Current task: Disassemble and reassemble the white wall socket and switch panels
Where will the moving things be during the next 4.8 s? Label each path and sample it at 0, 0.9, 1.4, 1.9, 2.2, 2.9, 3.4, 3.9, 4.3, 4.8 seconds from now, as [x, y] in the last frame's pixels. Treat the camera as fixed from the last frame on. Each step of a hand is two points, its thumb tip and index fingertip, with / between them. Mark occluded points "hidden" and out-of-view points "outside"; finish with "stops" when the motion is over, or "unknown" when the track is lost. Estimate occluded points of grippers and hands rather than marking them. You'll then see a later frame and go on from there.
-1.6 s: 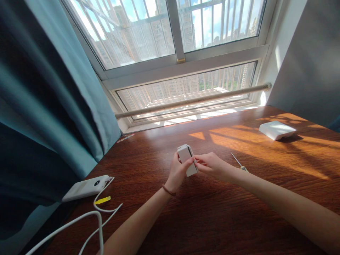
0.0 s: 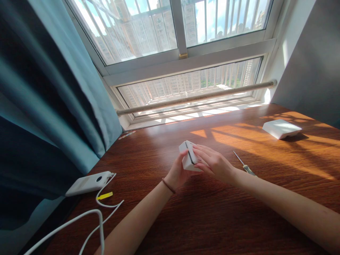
white switch base with dark mechanism: [188, 157] [192, 160] [200, 163] [191, 155] [189, 153] [197, 158] [208, 170] [209, 177] [213, 178] [212, 178]
white square switch frame: [194, 151] [195, 152] [202, 142] [204, 146] [206, 152] [209, 153] stops
white rocker cover: hidden hidden [204, 159] [196, 149] [195, 149] [201, 150] [212, 169] [212, 173] [216, 175] [215, 175]
white rocker cover: hidden hidden [200, 153] [186, 151] [186, 151] [198, 154] [204, 164] [202, 174] [206, 176] [205, 176]
yellow and gray screwdriver: [246, 167] [246, 167] [246, 167] [246, 167] [246, 167] [246, 167] [246, 167] [250, 169] [258, 184] [247, 171]
left hand: [188, 151]/[197, 151] [186, 152]/[196, 153] [192, 156]/[205, 157] [183, 155]/[196, 147] [183, 157]/[195, 146] [189, 158]/[193, 144] [211, 180]/[206, 162] [212, 190]/[198, 163] [214, 196]/[207, 167] [215, 195]/[207, 165]
right hand: [196, 166]/[192, 151] [199, 161]/[196, 154] [211, 146]/[207, 146] [210, 148]/[207, 149] [210, 160]/[208, 162] [205, 164]/[198, 147] [222, 169]/[207, 152] [245, 168]/[245, 167] [257, 184]/[247, 178] [247, 171]/[252, 175]

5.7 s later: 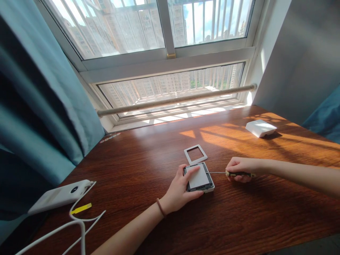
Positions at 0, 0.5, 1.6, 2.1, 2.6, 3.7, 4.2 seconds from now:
white rocker cover: [203, 176] [204, 173] [199, 172] [194, 167] [200, 147] [196, 152] [196, 152]
white rocker cover: [193, 179] [199, 177] hidden hidden hidden [186, 178] [186, 176]
yellow and gray screwdriver: [232, 174] [227, 165] [209, 168] [227, 154] [208, 143] [207, 171] [207, 172]
left hand: [202, 195]/[199, 169] [204, 193]/[201, 163] [206, 184]/[199, 164] [202, 182]/[193, 159] unknown
right hand: [227, 171]/[233, 182] [225, 166]/[231, 170] [207, 171]/[210, 171] [216, 160]/[222, 167] [200, 149]/[201, 149] [218, 172]/[218, 176] [211, 175]/[212, 180]

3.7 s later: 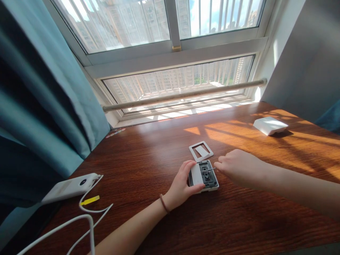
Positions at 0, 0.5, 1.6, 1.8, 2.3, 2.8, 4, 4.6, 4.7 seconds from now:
white switch base with dark mechanism: [204, 176] [205, 176] [203, 177] [203, 177] [203, 173] [205, 161] stops
white rocker cover: [197, 175] [197, 175] [197, 150] [195, 145] stops
yellow and gray screwdriver: [215, 168] [215, 170] [237, 159] [239, 151] [219, 141] [241, 136] [222, 135] [220, 136] [219, 136]
left hand: [204, 186]/[198, 164] [204, 187]/[199, 164] [203, 158]/[199, 144] [194, 150]/[192, 142] [202, 192]/[196, 161] [205, 176]/[200, 152] [207, 170]/[209, 156] unknown
right hand: [226, 170]/[226, 173] [217, 173]/[218, 177] [230, 151]/[222, 147] [241, 149]/[229, 143] [220, 139]/[217, 131] [237, 139]/[231, 129] [215, 136]/[220, 141] [216, 142]/[217, 132] [217, 142]/[218, 133]

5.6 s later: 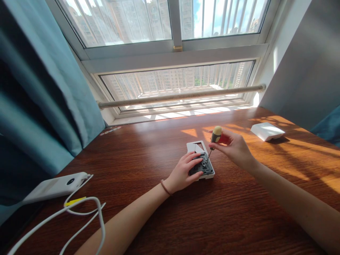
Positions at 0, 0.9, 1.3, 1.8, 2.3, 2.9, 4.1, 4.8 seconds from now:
yellow and gray screwdriver: [214, 142] [220, 142] [218, 140] stops
right hand: [210, 146]/[212, 136] [215, 140]/[220, 132] [216, 139]/[220, 125] [215, 139]/[219, 127] [218, 135]/[222, 125] [216, 136]/[221, 126] [218, 136]/[221, 124] [220, 135]/[222, 124]

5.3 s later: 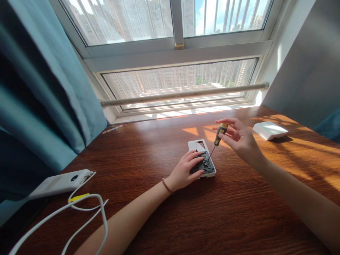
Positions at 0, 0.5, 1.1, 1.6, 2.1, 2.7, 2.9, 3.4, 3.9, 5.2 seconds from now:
yellow and gray screwdriver: [218, 139] [221, 141] [239, 133] [226, 172] [225, 173] [224, 173] [223, 173] [224, 173] [240, 151] [205, 143]
small metal screw: hidden hidden hidden hidden hidden [180, 149] [160, 150] [157, 150] [153, 151] [153, 151]
right hand: [220, 135]/[221, 124] [219, 137]/[221, 127] [243, 125]/[245, 116] [209, 173]/[214, 163] [209, 174]/[213, 165] [209, 173]/[212, 166] [209, 173]/[211, 167] [208, 173]/[211, 167] [231, 128]/[234, 141] [201, 139]/[203, 142]

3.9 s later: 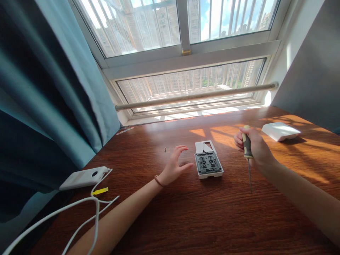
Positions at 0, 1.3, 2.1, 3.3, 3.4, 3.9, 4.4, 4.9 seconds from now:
yellow and gray screwdriver: [248, 150] [213, 143] [209, 142] stops
left hand: [191, 163]/[188, 149] [207, 177]/[202, 152] stops
right hand: [238, 128]/[242, 141] [208, 139]/[211, 141] [210, 141]/[207, 130] [210, 142]/[210, 132] [209, 142]/[211, 133] [209, 142]/[208, 125] [213, 142]/[207, 131] [214, 138]/[211, 130]

